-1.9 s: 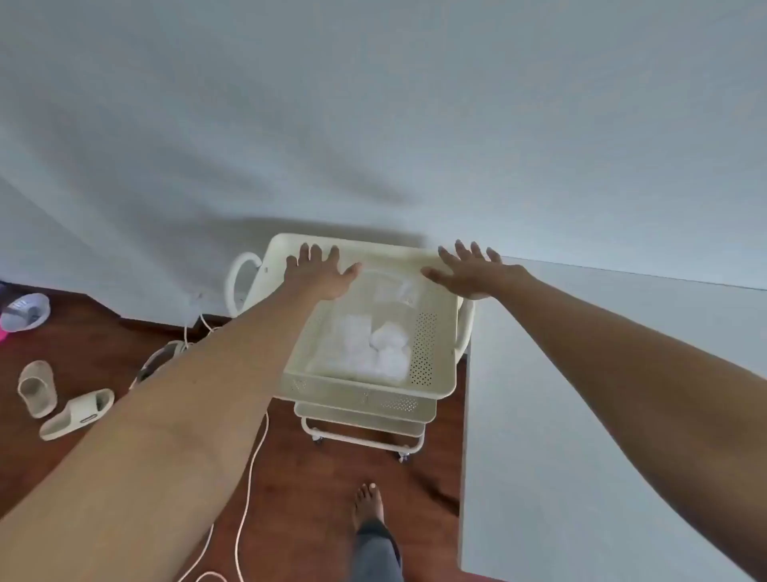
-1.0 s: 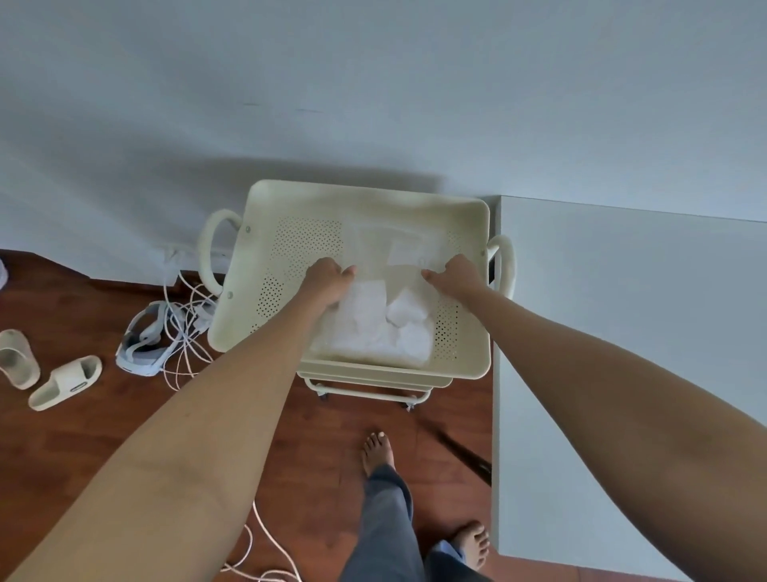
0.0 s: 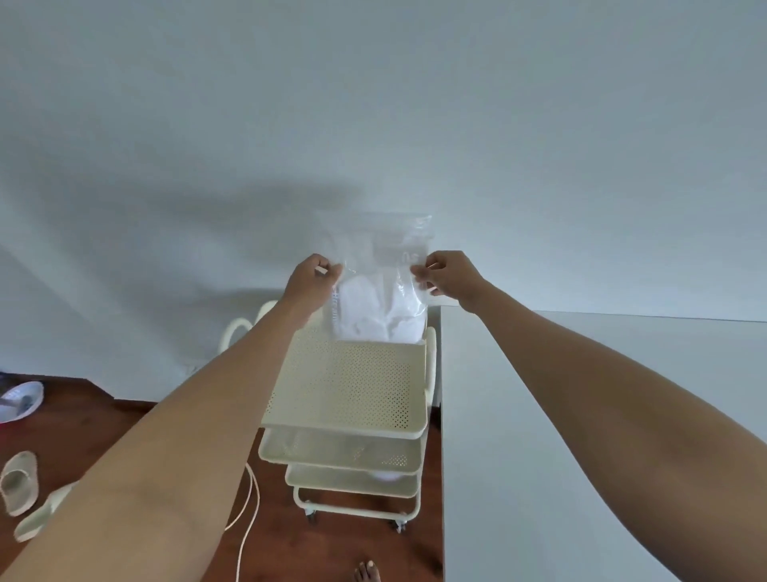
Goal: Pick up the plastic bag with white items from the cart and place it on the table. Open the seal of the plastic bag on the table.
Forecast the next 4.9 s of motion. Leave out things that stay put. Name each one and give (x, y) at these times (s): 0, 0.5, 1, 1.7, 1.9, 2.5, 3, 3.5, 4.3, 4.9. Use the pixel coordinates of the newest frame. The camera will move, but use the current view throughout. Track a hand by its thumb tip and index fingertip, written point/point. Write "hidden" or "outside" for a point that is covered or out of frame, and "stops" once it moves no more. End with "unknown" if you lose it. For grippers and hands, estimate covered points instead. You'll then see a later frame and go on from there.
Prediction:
clear plastic zip bag with white items: (379, 280) (494, 277) (578, 383) (583, 448) (591, 455) (602, 452) (606, 462) (607, 475) (591, 466) (592, 467)
left hand: (341, 263)/(334, 273) (447, 255)/(436, 263) (532, 360)/(527, 365) (514, 417)/(512, 405) (510, 398)/(524, 401) (553, 376)/(534, 388) (557, 403)/(541, 394) (549, 400)/(532, 389) (543, 395)/(527, 393) (542, 384)/(524, 379)
right hand: (413, 271)/(422, 275) (539, 266)/(557, 273) (618, 382)/(638, 389) (654, 445)/(639, 433) (678, 422)/(643, 413) (654, 415)/(639, 408) (659, 413)/(646, 407) (676, 453)/(652, 419) (644, 429)/(637, 422) (655, 461)/(652, 452)

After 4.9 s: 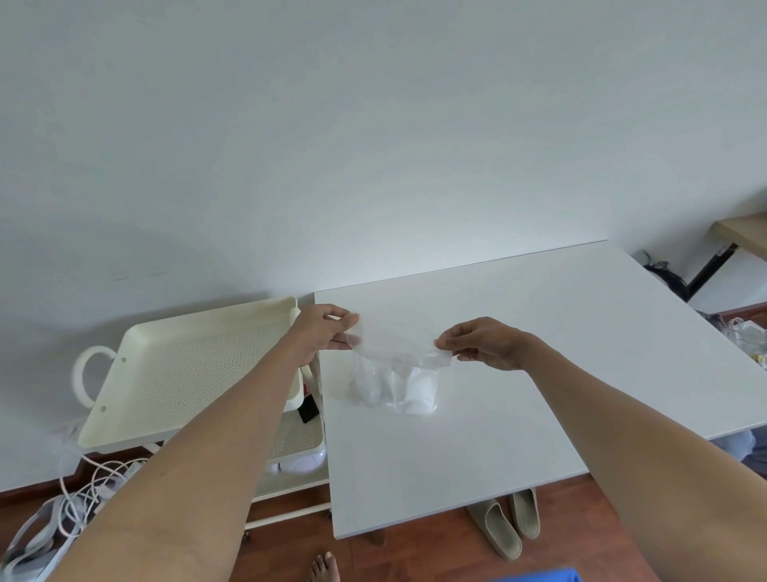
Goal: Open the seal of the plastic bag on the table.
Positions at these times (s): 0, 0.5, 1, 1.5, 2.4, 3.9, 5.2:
clear plastic zip bag with white items: (398, 368) (407, 359) (405, 360) (404, 362) (397, 352) (401, 349) (398, 358)
left hand: (358, 319)/(351, 322) (371, 329)/(362, 330) (374, 318)/(357, 316) (367, 327)/(358, 325) (364, 326)/(351, 314) (356, 318)/(345, 310) (347, 312)/(343, 310)
right hand: (439, 350)/(440, 346) (440, 325)/(453, 322) (429, 320)/(432, 316) (433, 321)/(442, 320) (436, 326)/(440, 327) (444, 311)/(449, 307) (450, 309)/(455, 306)

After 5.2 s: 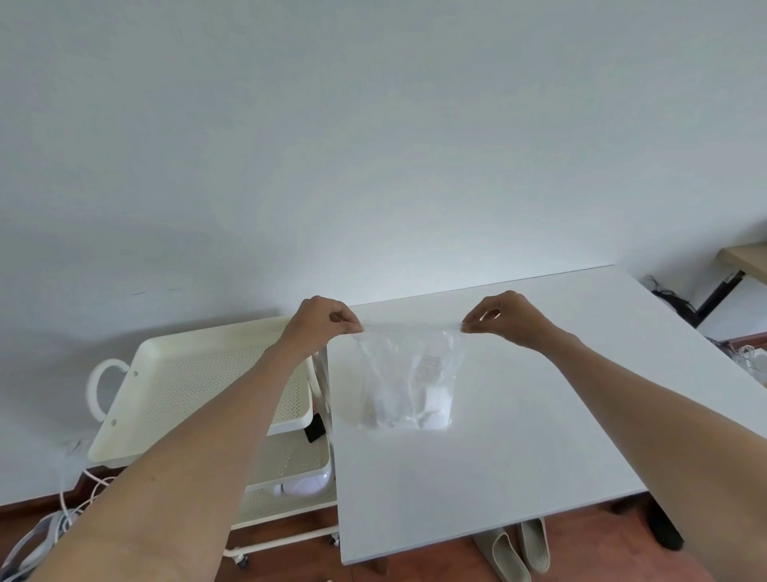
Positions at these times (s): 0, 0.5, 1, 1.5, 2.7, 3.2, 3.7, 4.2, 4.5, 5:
clear plastic zip bag with white items: (411, 378) (413, 373) (413, 366) (421, 378) (417, 360) (426, 367) (424, 372) (420, 368) stops
left hand: (362, 332)/(358, 329) (366, 341)/(355, 338) (371, 323)/(354, 322) (366, 331)/(365, 329) (380, 322)/(381, 322) (383, 319)/(387, 315) (370, 329)/(359, 329) (367, 327)/(355, 324) (364, 322)/(359, 314) (370, 329)/(366, 316)
right hand: (463, 331)/(468, 328) (466, 340)/(476, 336) (470, 326)/(485, 321) (482, 331)/(481, 326) (461, 325)/(461, 324) (469, 323)/(467, 317) (475, 333)/(484, 332) (473, 331)/(486, 330) (487, 328)/(490, 322) (484, 325)/(483, 316)

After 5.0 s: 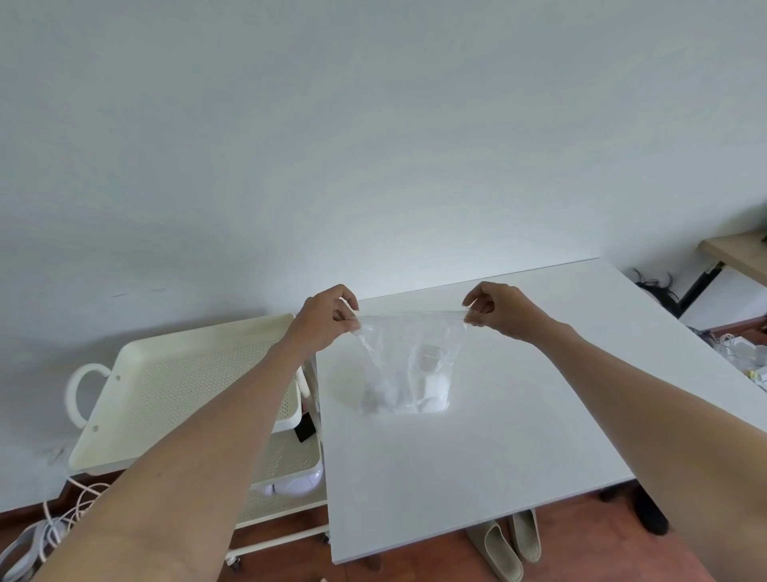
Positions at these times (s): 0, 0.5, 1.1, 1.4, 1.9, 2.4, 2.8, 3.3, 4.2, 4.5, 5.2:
left hand: (357, 327)/(352, 314) (349, 323)/(349, 308) (358, 321)/(351, 316) (354, 318)/(351, 320) (366, 320)/(361, 323) (374, 320)/(369, 326) (379, 323)/(373, 326) (384, 329)/(378, 332) (387, 329)/(388, 335) (397, 331)/(395, 337) (390, 328)/(386, 334)
right hand: (471, 320)/(470, 311) (466, 322)/(472, 328) (470, 324)/(470, 327) (457, 319)/(461, 321) (452, 318)/(456, 322) (446, 321)/(449, 322) (437, 327)/(439, 329) (426, 332)/(431, 333) (407, 339)/(414, 342) (409, 339)/(416, 342) (404, 334)/(411, 337)

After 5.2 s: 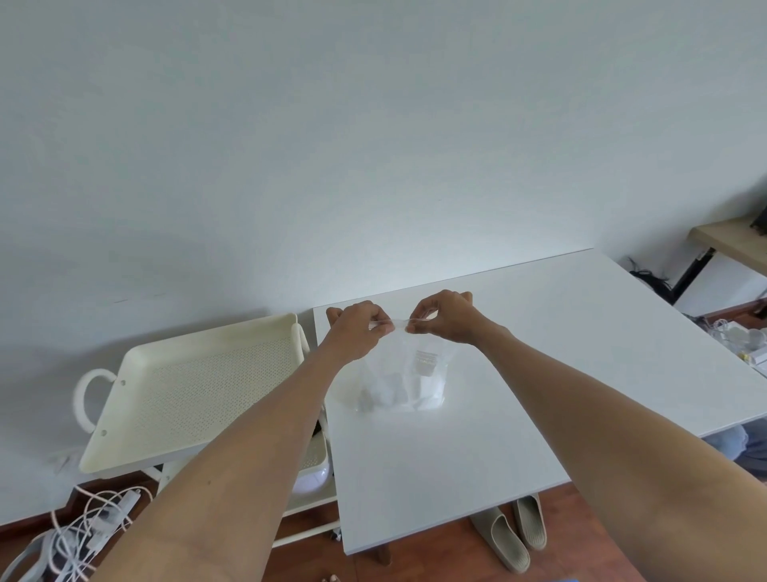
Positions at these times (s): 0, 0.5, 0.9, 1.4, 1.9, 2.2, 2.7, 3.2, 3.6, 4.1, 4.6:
left hand: (392, 322)/(389, 328) (388, 319)/(386, 325) (383, 318)/(380, 321) (382, 319)/(377, 321) (362, 319)/(361, 321) (362, 321)/(362, 324) (372, 322)/(368, 323) (372, 321)/(370, 321) (368, 320)/(366, 321) (370, 316)/(368, 321) (380, 319)/(377, 322)
right hand: (405, 327)/(413, 329) (406, 325)/(413, 327) (410, 323)/(415, 324) (405, 323)/(412, 325) (404, 319)/(410, 323) (401, 319)/(407, 323) (383, 321)/(389, 323) (378, 318)/(384, 321) (385, 318)/(389, 322) (392, 319)/(398, 323) (396, 317)/(398, 321)

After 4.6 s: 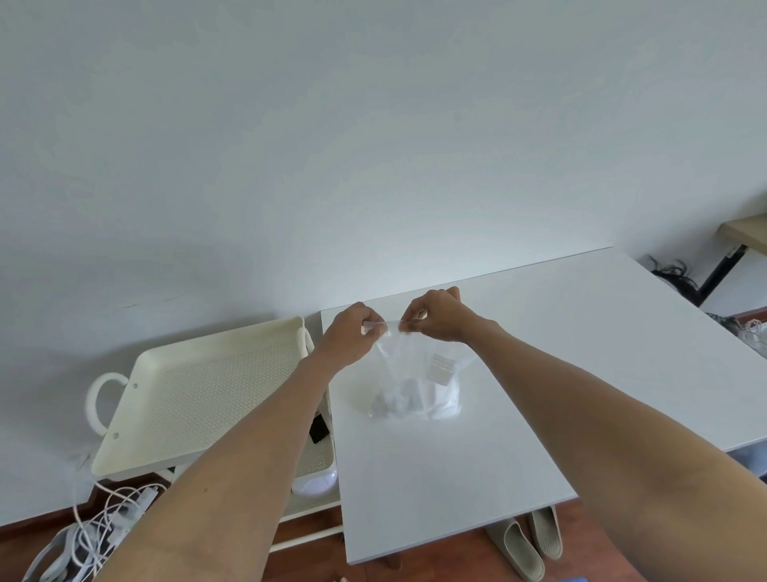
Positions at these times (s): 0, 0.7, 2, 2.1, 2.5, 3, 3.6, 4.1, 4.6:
left hand: (383, 325)/(380, 328) (394, 320)/(392, 325) (404, 317)/(400, 324) (399, 314)/(400, 324) (406, 317)/(404, 322) (414, 314)/(414, 321) (423, 313)/(422, 319) (429, 314)/(425, 319) (430, 315)/(426, 321)
right hand: (399, 324)/(402, 328) (399, 325)/(407, 328) (407, 326)/(412, 327) (409, 325)/(413, 327) (422, 329)/(428, 330) (429, 322)/(434, 322) (434, 319)/(438, 321) (438, 318)/(441, 322) (441, 323)/(447, 324)

